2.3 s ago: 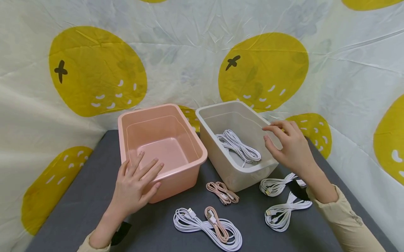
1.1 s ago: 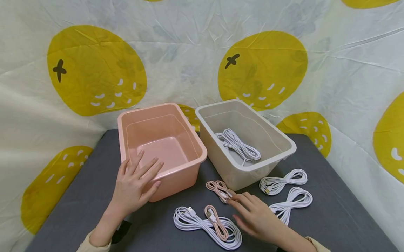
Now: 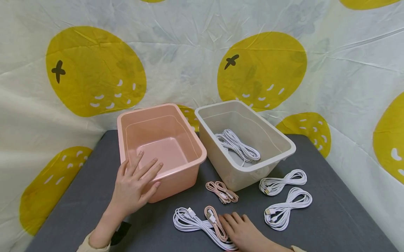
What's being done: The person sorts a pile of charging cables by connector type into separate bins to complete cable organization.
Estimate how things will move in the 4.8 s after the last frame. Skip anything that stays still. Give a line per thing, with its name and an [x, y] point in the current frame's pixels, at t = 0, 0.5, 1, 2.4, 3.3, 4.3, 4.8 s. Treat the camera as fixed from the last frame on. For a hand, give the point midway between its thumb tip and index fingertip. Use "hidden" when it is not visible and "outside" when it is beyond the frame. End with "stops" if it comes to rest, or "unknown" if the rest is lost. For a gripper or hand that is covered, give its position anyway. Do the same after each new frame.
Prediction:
coiled white charging cable: [206, 226] [206, 226] [209, 222] [237, 201] [248, 170] [254, 118] [248, 102]
small coiled pink charging cable: [216, 223] [214, 223] [219, 217] [197, 203] stops
right hand: [223, 233] [220, 234] [227, 228] [245, 199] [264, 164] [271, 116] [265, 101]

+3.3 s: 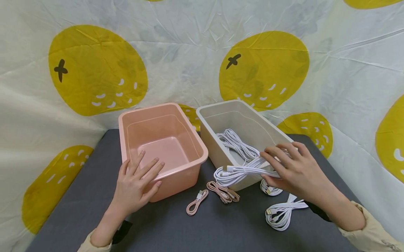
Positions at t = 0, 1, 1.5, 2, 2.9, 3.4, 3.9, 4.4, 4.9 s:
coiled white charging cable: [250, 170] [256, 118] [250, 102] [246, 100] [234, 149] stops
right hand: [266, 164] [273, 116] [267, 101] [260, 99] [267, 104] [279, 123] [289, 147] [301, 167] [300, 178]

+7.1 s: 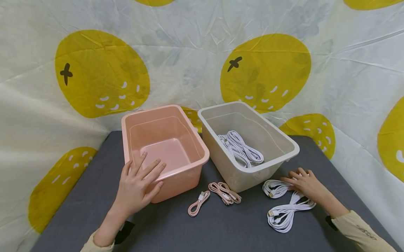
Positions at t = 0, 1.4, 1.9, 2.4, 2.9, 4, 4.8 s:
coiled white charging cable: [286, 185] [300, 178] [312, 161] [303, 147] [288, 132] [262, 109] [254, 104]
right hand: [288, 185] [307, 178] [319, 163] [313, 149] [296, 135] [262, 107] [254, 101]

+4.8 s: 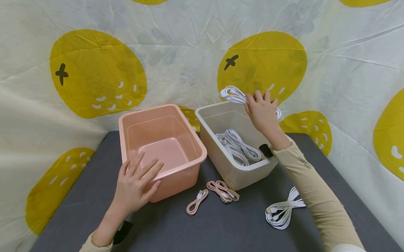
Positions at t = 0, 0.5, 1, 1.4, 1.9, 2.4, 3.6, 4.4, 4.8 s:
coiled white charging cable: [250, 102] [246, 109] [238, 146] stops
right hand: [251, 99] [251, 98] [258, 99] [268, 100] [279, 113] [288, 137] [295, 192] [295, 205] [295, 205]

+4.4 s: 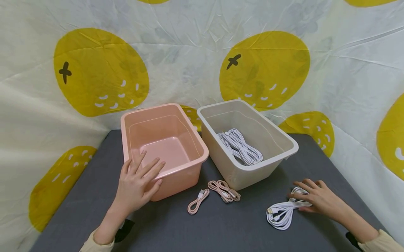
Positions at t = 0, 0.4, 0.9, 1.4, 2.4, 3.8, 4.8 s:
coiled white charging cable: [290, 205] [291, 205] [290, 205] [291, 206] [288, 204] [298, 177] [293, 138]
right hand: [296, 206] [296, 206] [295, 206] [298, 207] [296, 206] [316, 180] [310, 140]

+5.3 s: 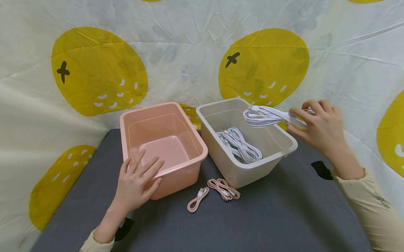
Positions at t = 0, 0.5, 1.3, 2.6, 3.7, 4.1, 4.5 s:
coiled white charging cable: [280, 115] [268, 106] [258, 104] [238, 141] stops
right hand: [296, 116] [281, 107] [269, 104] [268, 104] [253, 137] [230, 159] [210, 186]

